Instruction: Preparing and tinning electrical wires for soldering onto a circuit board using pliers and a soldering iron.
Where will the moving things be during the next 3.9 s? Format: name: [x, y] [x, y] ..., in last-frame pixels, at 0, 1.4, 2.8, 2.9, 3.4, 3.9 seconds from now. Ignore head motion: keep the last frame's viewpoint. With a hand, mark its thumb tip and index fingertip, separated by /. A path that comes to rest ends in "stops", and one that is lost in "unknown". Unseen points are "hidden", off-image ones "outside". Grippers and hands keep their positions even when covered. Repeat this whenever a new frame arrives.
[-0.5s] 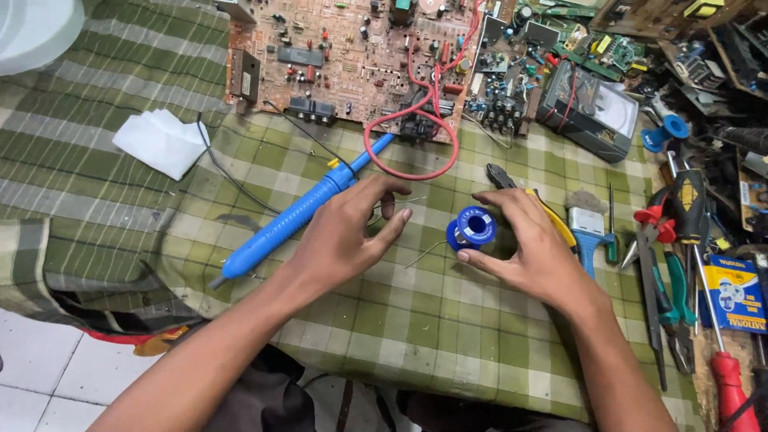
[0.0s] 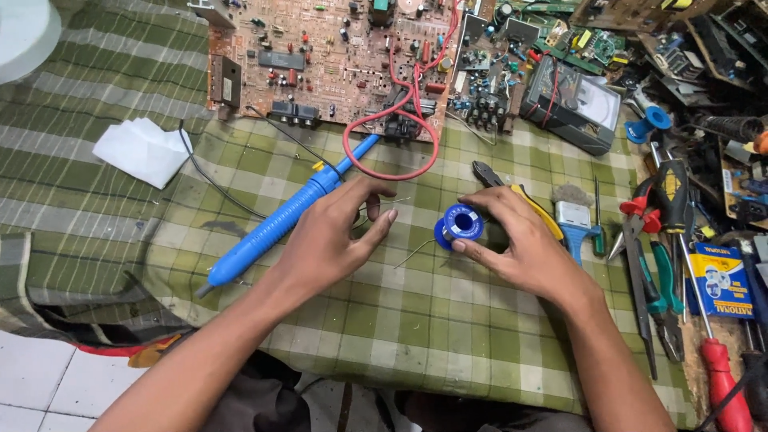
right hand: [454, 244]/[460, 199] [543, 224]/[554, 188] [640, 272]/[661, 264] [642, 272]/[662, 264] [692, 222]/[747, 212] [644, 231]/[676, 206]

